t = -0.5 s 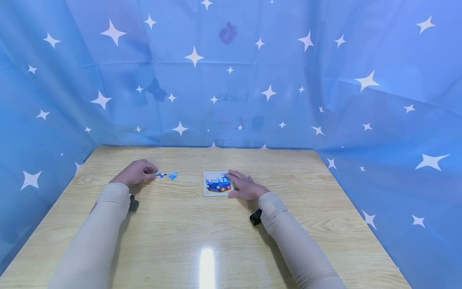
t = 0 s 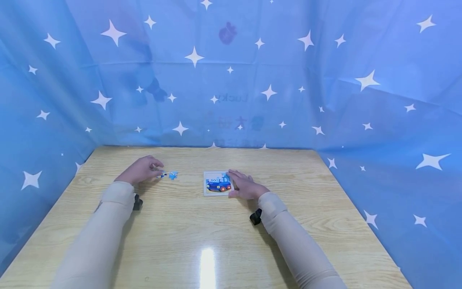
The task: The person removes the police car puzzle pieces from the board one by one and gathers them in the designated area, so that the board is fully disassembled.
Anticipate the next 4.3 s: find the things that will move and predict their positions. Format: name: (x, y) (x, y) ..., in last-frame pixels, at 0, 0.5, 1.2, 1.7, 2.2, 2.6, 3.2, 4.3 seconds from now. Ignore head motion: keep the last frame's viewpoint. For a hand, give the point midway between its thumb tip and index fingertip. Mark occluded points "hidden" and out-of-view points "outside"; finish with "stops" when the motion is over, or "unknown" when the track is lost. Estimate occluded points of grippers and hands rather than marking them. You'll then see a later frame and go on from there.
left hand: (168, 171) (198, 171) (224, 178) (227, 179) (228, 175) (229, 176) (229, 177) (224, 174)

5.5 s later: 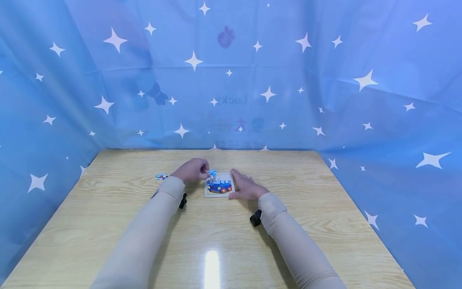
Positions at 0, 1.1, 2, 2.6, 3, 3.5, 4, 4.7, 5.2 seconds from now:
light blue puzzle piece: (212, 173) (195, 171) (178, 170) (168, 171) (163, 171) (155, 173) (148, 174) (148, 177) (148, 179)
left hand: (214, 175) (197, 173) (180, 171) (170, 172) (164, 172) (155, 174) (150, 175) stops

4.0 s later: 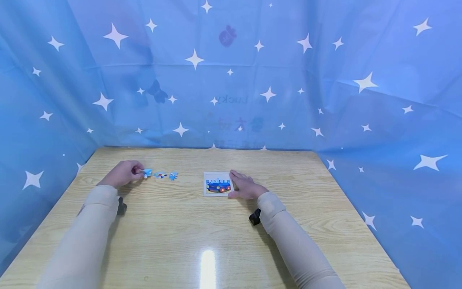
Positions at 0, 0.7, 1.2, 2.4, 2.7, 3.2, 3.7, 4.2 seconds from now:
left hand: (149, 174) (149, 176) (149, 174) (202, 182) (210, 187) stops

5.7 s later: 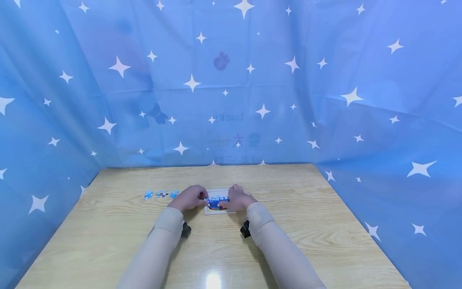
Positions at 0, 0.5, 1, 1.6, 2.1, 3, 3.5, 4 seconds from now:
dark blue car-front puzzle piece: (211, 201) (211, 202) (212, 202) (212, 201) (212, 201) (211, 202) (208, 200) (199, 198)
left hand: (213, 202) (214, 204) (212, 204) (213, 202) (213, 203) (212, 204) (211, 203) (202, 200)

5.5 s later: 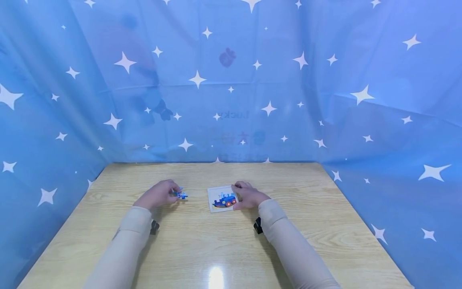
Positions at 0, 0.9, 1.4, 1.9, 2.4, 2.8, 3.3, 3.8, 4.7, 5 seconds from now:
left hand: (184, 197) (180, 202) (180, 202) (195, 195) (222, 195) (228, 196) stops

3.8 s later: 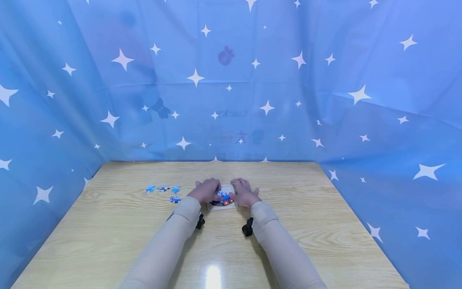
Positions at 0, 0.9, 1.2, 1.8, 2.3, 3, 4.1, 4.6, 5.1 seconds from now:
blue car-window puzzle piece: (222, 195) (221, 195) (221, 195) (221, 195) (221, 195) (216, 194) (197, 188) (192, 188) (186, 189)
left hand: (227, 196) (226, 196) (227, 196) (227, 196) (226, 196) (221, 193) (202, 189) (197, 189) (190, 189)
right hand: (235, 188) (233, 197) (234, 196) (234, 196) (234, 196) (236, 193) (233, 196) stops

